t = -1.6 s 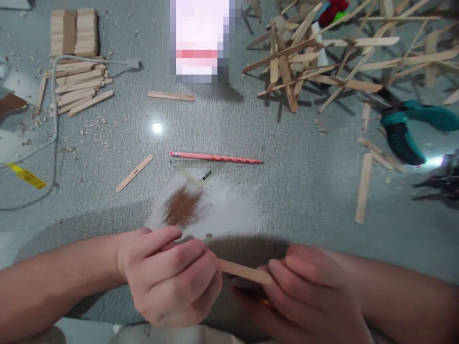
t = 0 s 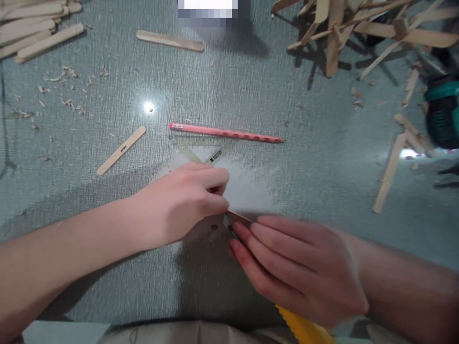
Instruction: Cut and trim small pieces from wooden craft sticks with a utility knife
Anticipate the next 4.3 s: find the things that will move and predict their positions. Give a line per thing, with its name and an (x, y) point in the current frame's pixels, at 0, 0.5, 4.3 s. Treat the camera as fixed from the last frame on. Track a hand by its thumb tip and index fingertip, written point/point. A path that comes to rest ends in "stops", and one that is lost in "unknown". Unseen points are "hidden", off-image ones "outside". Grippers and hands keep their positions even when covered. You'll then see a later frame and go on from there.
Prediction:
yellow utility knife: (283, 308) (288, 304) (343, 261)
left hand: (221, 205)/(202, 219) (223, 205)/(205, 218) (214, 210)/(241, 199)
right hand: (238, 253)/(237, 253) (243, 246)/(240, 252) (274, 227)/(264, 227)

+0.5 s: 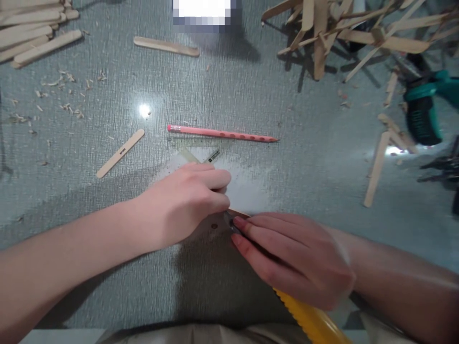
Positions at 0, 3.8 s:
yellow utility knife: (288, 298) (338, 254)
left hand: (222, 204)/(205, 218) (213, 209)/(239, 198)
right hand: (243, 244)/(240, 250) (272, 224)/(262, 224)

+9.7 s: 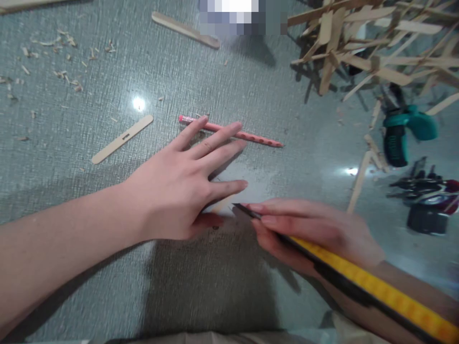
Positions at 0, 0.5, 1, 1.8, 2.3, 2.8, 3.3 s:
yellow utility knife: hidden hidden (371, 229) (338, 255) (334, 263) (330, 263) (310, 285)
left hand: (235, 221)/(246, 188) (215, 177)/(233, 186) (220, 190)/(215, 199) (206, 222)/(213, 200) (209, 224)/(209, 207) (213, 218)/(212, 202) (225, 221)/(214, 198)

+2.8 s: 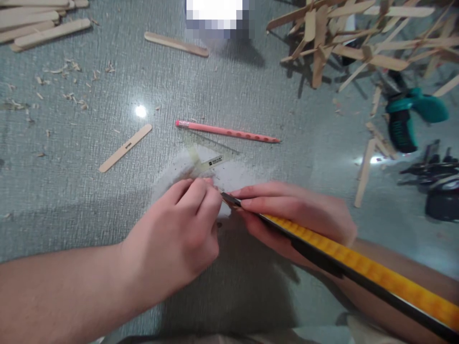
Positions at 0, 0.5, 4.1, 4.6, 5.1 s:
yellow utility knife: (326, 252) (308, 274) (298, 272) (269, 292) (268, 291)
left hand: (214, 216)/(213, 201) (226, 218)/(215, 198) (200, 191)/(205, 204) (201, 192)/(204, 203) (210, 188)/(207, 198)
right hand: (245, 213)/(240, 215) (237, 215)/(242, 237) (245, 224)/(224, 212) (238, 229)/(215, 220) (234, 225)/(220, 232)

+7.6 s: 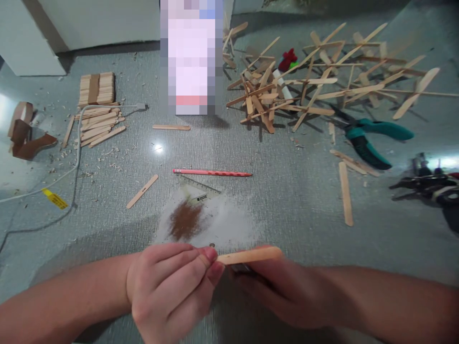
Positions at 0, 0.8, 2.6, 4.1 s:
wooden craft stick: (240, 257) (216, 209) (216, 216) (217, 216)
left hand: (213, 263)/(207, 279) (201, 213)/(206, 212) (200, 209)/(206, 219) (199, 209)/(206, 219)
right hand: (236, 278)/(226, 289) (233, 298)/(252, 283) unknown

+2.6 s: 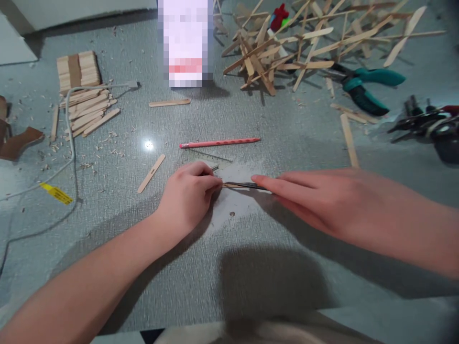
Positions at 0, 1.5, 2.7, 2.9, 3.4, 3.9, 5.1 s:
yellow utility knife: hidden hidden (276, 194) (275, 194) (277, 195) (277, 197) (316, 188)
wooden craft stick: (231, 185) (232, 186) (231, 185) (231, 185) (231, 185) (232, 185) (276, 200)
left hand: (214, 182)/(221, 191) (212, 183)/(220, 192) (210, 184)/(217, 192) (210, 184)/(217, 192) (209, 184)/(217, 192) (209, 184)/(217, 192) (253, 211)/(241, 210)

